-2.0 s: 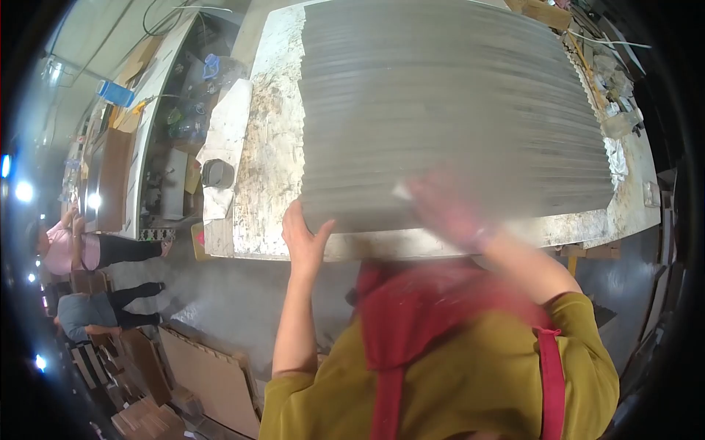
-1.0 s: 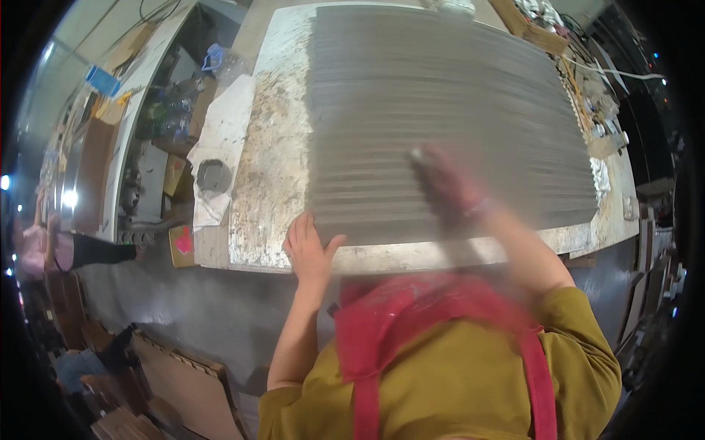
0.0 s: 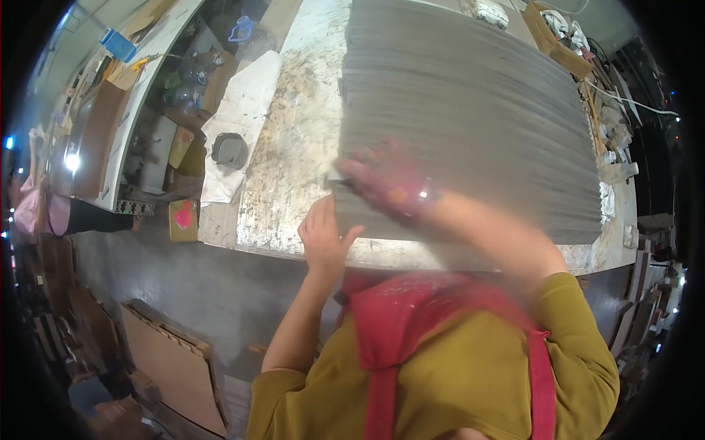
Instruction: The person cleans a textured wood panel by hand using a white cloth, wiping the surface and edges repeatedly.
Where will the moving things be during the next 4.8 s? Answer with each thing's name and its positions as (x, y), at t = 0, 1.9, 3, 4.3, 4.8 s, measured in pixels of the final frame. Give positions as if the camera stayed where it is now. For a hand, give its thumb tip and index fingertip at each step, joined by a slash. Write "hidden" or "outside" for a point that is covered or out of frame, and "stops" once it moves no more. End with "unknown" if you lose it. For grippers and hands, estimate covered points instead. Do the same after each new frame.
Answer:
small gray sanding block: (338, 174) (489, 184) (525, 166) (494, 108) (513, 111)
left hand: (361, 228)/(330, 199) (349, 226)/(321, 200) (297, 159)/(291, 143) (321, 119)/(311, 104) (318, 117)/(311, 103)
right hand: (359, 182)/(346, 166) (492, 202)/(490, 185) (525, 186)/(537, 168) (499, 126)/(503, 111) (517, 124)/(516, 117)

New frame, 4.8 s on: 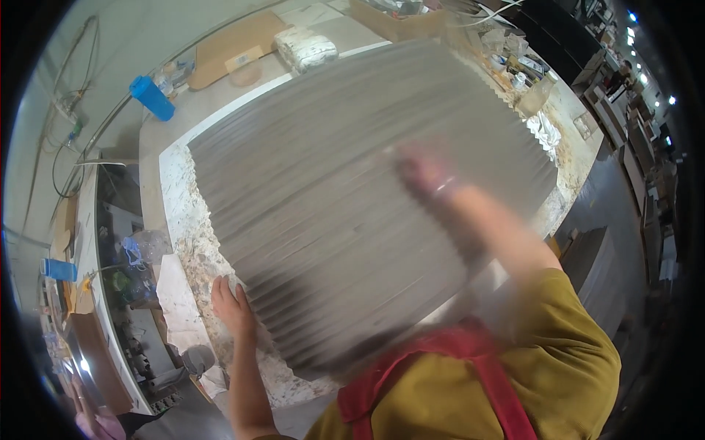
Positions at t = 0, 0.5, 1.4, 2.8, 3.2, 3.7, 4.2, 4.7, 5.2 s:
small gray sanding block: (392, 154) (456, 123) (279, 184) (260, 122) (301, 103) (191, 177) (362, 69) (331, 189) (230, 239)
left hand: (236, 288)/(224, 278) (235, 289)/(224, 279) (247, 288)/(230, 277) (242, 293)/(227, 282) (246, 289)/(232, 278) (244, 290)/(232, 279) (246, 287)/(232, 278) (232, 304)/(232, 298) (331, 363)/(292, 355)
right hand: (405, 164)/(399, 157) (450, 136)/(450, 123) (303, 188)/(291, 175) (271, 130)/(271, 119) (307, 102)/(299, 95) (198, 176)/(200, 167) (367, 76)/(367, 64) (354, 192)/(345, 174) (240, 243)/(231, 229)

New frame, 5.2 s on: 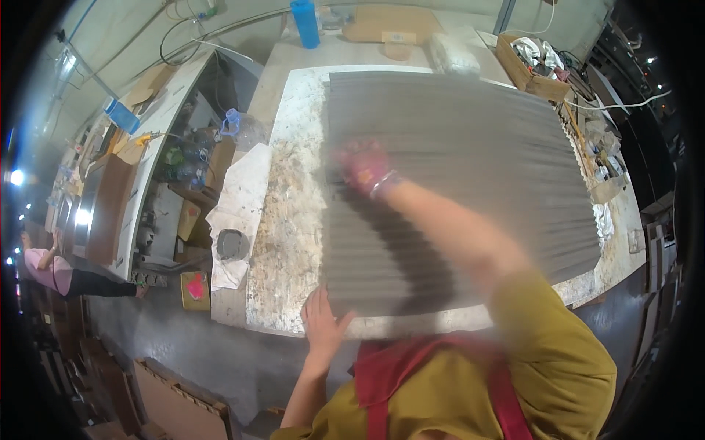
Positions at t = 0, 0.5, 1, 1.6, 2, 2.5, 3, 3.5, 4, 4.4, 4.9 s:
small gray sanding block: (337, 159) (350, 161) (344, 160) (430, 166) (444, 176) (515, 157) (255, 199) (267, 213) stops
white wiping cloth: (603, 220) (603, 220) (603, 220) (603, 220) (603, 220) (603, 220) (603, 220) (603, 220) (603, 220) (587, 216) (607, 226)
left hand: (354, 315)/(324, 289) (356, 315)/(325, 290) (352, 317)/(321, 293) (345, 316)/(313, 294) (341, 315)/(310, 293) (340, 316)/(321, 292) (360, 313)/(327, 289) (343, 314)/(312, 292) (321, 305)/(311, 293) (496, 302)/(496, 299) (496, 295)/(494, 295)
right hand: (340, 169)/(337, 155) (366, 172)/(359, 158) (355, 171)/(356, 159) (432, 166)/(434, 157) (448, 193)/(449, 174) (513, 168)/(517, 154) (259, 201)/(267, 190) (323, 214)/(317, 198) (589, 235)/(592, 223) (589, 228)/(595, 219) (604, 237)/(600, 225)

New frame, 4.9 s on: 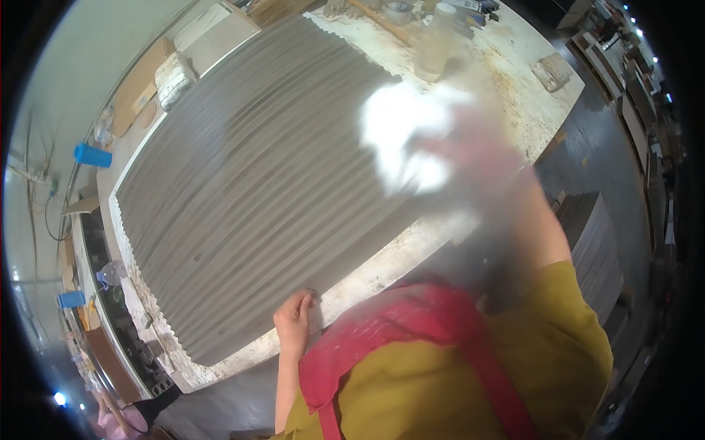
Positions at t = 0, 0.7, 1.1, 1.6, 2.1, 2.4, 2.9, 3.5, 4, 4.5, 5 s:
white wiping cloth: (410, 134) (483, 125) (382, 169) (436, 127) (441, 119) (463, 110) (467, 107) (485, 82) (405, 177) (350, 203) (219, 307)
left hand: (308, 298)/(309, 297) (304, 298)/(307, 296) (299, 296)/(303, 296) (301, 296)/(302, 297) (301, 295)/(303, 295) (301, 296)/(303, 296) (305, 296)/(306, 295) (308, 295)/(308, 295) (316, 292)/(314, 291) (268, 340)/(265, 334) (242, 342)/(219, 332)
right hand: (410, 159)/(396, 140) (470, 150)/(473, 127) (378, 231)/(359, 216) (427, 158)/(418, 135) (430, 148)/(419, 135) (474, 132)/(463, 122) (477, 133)/(467, 123) (498, 90)/(493, 77) (391, 211)/(374, 189) (358, 241)/(342, 214) (264, 302)/(246, 269)

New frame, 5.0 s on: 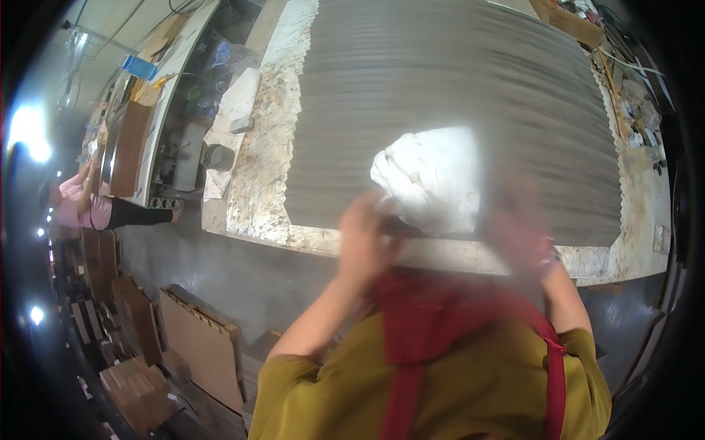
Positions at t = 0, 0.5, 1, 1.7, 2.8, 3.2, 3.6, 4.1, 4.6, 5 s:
white wiping cloth: (430, 179) (340, 164) (278, 140) (311, 151) (291, 155) (305, 144) (266, 117) (256, 176) (295, 155) (314, 158)
left hand: (405, 231)/(404, 203) (372, 202)/(371, 171) (286, 159)/(264, 143) (318, 175)/(320, 168) (314, 164)/(299, 148) (324, 160)/(312, 141) (280, 153)/(267, 145) (265, 176)/(250, 167) (318, 178)/(303, 160) (336, 168)/(328, 147)
right hand: (493, 214)/(499, 173) (563, 210)/(574, 187) (572, 200)/(584, 179) (571, 198)/(581, 180) (571, 197)/(580, 180) (574, 193)/(582, 175) (572, 192)/(581, 175) (575, 196)/(582, 180) stops

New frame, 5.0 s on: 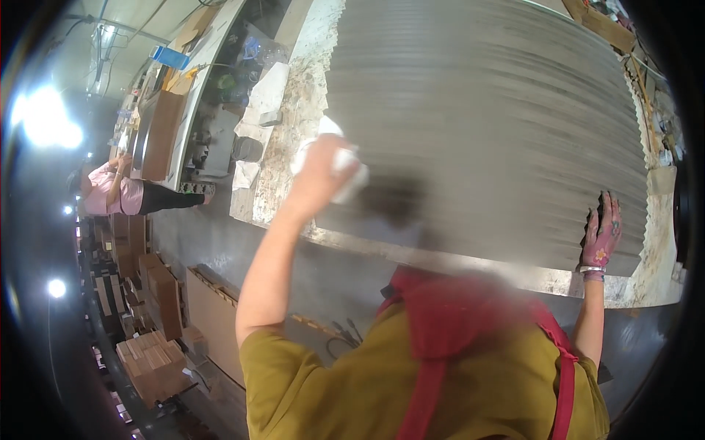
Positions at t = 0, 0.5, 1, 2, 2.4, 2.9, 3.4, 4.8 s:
white wiping cloth: (333, 159) (314, 155) (321, 168) (309, 197) (303, 198) (307, 174) (300, 167) (366, 145)
left hand: (354, 169)/(347, 149) (329, 175)/(339, 160) (337, 179)/(343, 164) (320, 164)/(308, 161) (321, 161)/(310, 170) (322, 145)/(305, 145) (321, 162)/(320, 155) (402, 156)/(413, 145)
right hand: (597, 212)/(605, 193) (597, 210)/(605, 192) (596, 210)/(605, 193) (597, 209)/(608, 191) (607, 222)/(617, 205) (610, 212)/(620, 199) (607, 215)/(614, 205) (608, 214)/(614, 206)

